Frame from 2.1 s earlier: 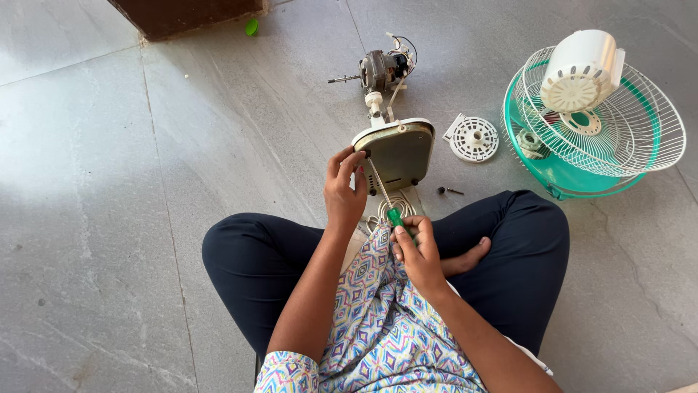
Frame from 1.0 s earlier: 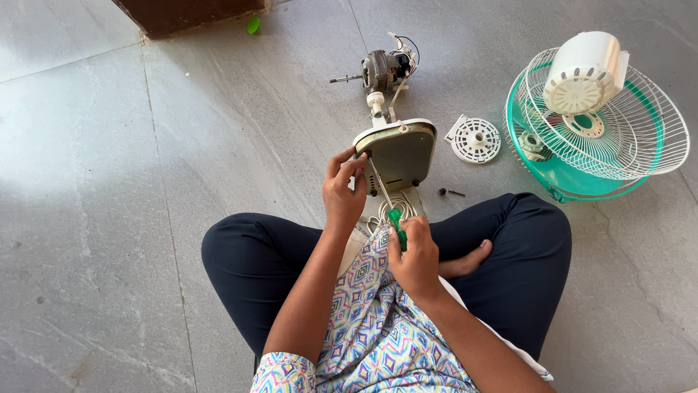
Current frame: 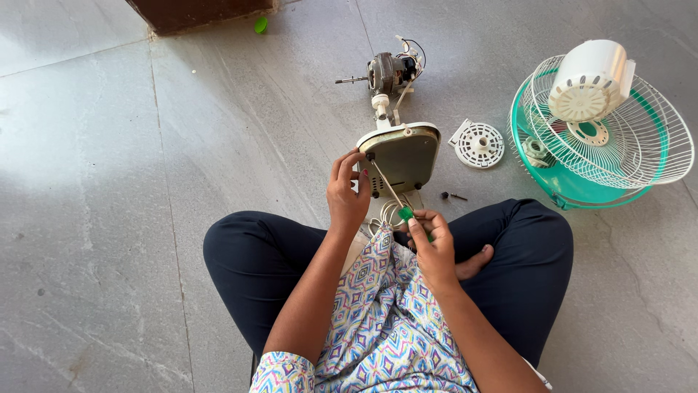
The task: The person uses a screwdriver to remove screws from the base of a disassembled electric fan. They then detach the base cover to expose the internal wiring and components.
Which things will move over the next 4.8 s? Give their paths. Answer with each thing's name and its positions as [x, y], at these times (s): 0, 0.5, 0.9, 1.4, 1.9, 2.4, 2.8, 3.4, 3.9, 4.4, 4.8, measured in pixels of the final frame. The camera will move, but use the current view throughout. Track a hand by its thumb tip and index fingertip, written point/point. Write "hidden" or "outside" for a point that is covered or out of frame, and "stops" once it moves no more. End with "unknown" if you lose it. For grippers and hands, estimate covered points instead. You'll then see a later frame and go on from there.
green-handled screwdriver: [404, 210] [398, 211] [398, 211] [405, 208] [406, 208] [381, 224] [383, 226] [435, 211] [454, 206] [513, 188] [518, 184]
black rubber foot with screw: [371, 156] [370, 155] [370, 156] [370, 156] [371, 156] hidden hidden hidden hidden hidden [430, 200]
left hand: [362, 173]/[362, 155] [361, 174]/[362, 154] [362, 174]/[363, 156] [361, 174]/[363, 155] [362, 175]/[364, 157] [365, 176]/[364, 159] [363, 176]/[363, 160] [362, 204]/[352, 192] [372, 201]/[358, 203] [388, 212]/[382, 212] [437, 202]/[429, 201]
right hand: [411, 222]/[412, 213] [402, 226]/[400, 216] [404, 224]/[398, 215] [403, 224]/[415, 208] [408, 223]/[416, 209] [391, 234]/[402, 212] [383, 240]/[390, 236] [429, 221]/[424, 214] [446, 215]/[440, 209] [503, 195]/[498, 186] [507, 191]/[503, 183]

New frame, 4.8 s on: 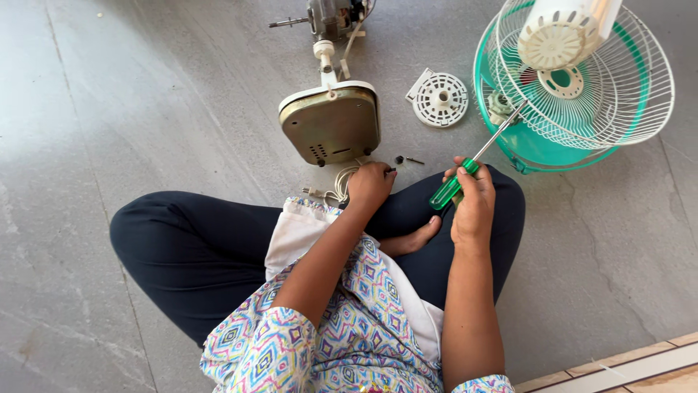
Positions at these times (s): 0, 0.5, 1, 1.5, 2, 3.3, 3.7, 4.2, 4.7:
green-handled screwdriver: [473, 162] [473, 162] [402, 191] [400, 185] [409, 116] [406, 104] [385, 111] [368, 91] [338, 51]
fan base with stand and motor: [329, 112] [329, 112] [331, 109] [333, 107] [343, 108] [341, 106] [313, 102] [288, 105] [286, 104]
black rubber foot with screw: [321, 163] [321, 163] [321, 163] hidden hidden [323, 163] [333, 162] [331, 158] [346, 138]
left hand: [396, 172]/[388, 170] [349, 191]/[338, 179] [312, 136]/[302, 126] [309, 130]/[299, 118] [323, 127]/[297, 109] [314, 130]/[305, 119] [278, 135]/[288, 119] [251, 143]/[281, 125] [278, 153]/[323, 128]
right hand: [461, 170]/[457, 159] [463, 168]/[458, 157] [404, 201]/[405, 183] [397, 199]/[403, 180] [380, 144]/[414, 112] [368, 135]/[391, 107] [350, 142]/[368, 118] [329, 133]/[350, 106] [306, 106]/[322, 63]

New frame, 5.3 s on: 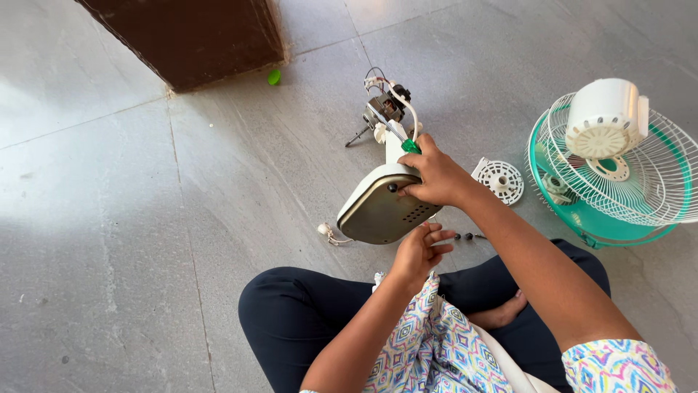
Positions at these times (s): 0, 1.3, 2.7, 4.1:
green-handled screwdriver: [407, 143] [457, 235] [456, 247] [459, 246]
fan base with stand and motor: [384, 191] [396, 194] [406, 190] [407, 189]
black rubber foot with screw: hidden [426, 195] [436, 187] [437, 187]
left hand: [424, 227]/[440, 228] [388, 208]/[361, 178] [398, 204]/[369, 177] [400, 205]/[370, 177]
right hand: [402, 197]/[401, 163] [453, 254]/[462, 227] [454, 266]/[457, 243] [466, 260]/[459, 243]

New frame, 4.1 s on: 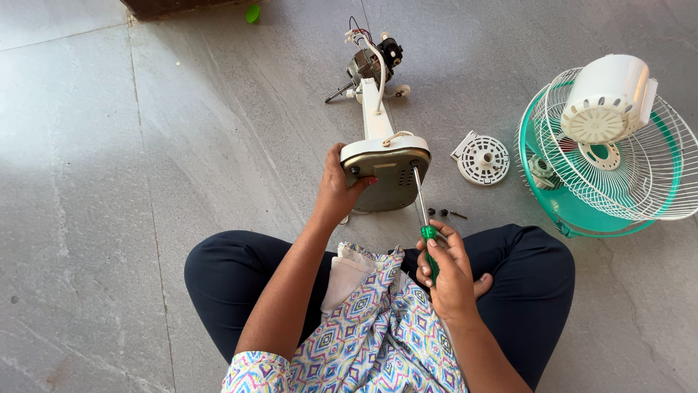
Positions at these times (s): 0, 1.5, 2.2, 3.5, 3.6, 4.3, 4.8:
green-handled screwdriver: [428, 228] [441, 222] [429, 227] [426, 225] [425, 225] [431, 225] [436, 226]
right hand: [431, 244]/[428, 225] [439, 230]/[438, 225] [439, 230]/[421, 224] [433, 235]/[422, 221] stops

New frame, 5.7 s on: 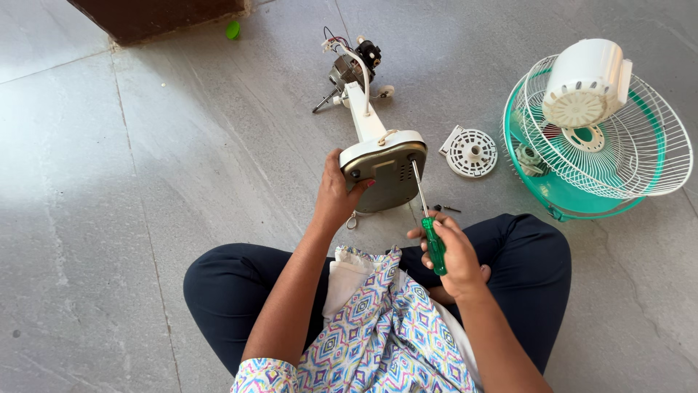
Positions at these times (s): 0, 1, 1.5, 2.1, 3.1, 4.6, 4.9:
green-handled screwdriver: [426, 219] [441, 215] [447, 213] [441, 218] [445, 216] [441, 220] [441, 220]
right hand: [436, 223]/[426, 215] [434, 229]/[452, 208] [443, 227]/[463, 205] [440, 236]/[457, 211] [441, 231]/[463, 206] [437, 233]/[460, 210] [436, 233]/[456, 209]

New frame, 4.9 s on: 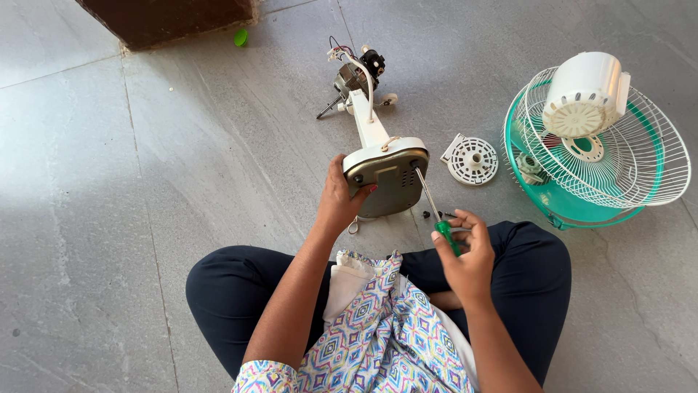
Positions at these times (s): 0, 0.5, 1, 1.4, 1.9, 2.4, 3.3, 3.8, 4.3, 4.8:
green-handled screwdriver: [441, 224] [443, 223] [434, 224] [443, 225] [439, 178] [426, 168] [431, 167] [429, 169] [427, 171] [426, 176]
right hand: [436, 237]/[456, 214] [436, 232]/[461, 210] [442, 230]/[439, 215] [439, 236]/[452, 210] [418, 177]/[429, 171] [410, 165]/[422, 164] [411, 167]/[425, 161] stops

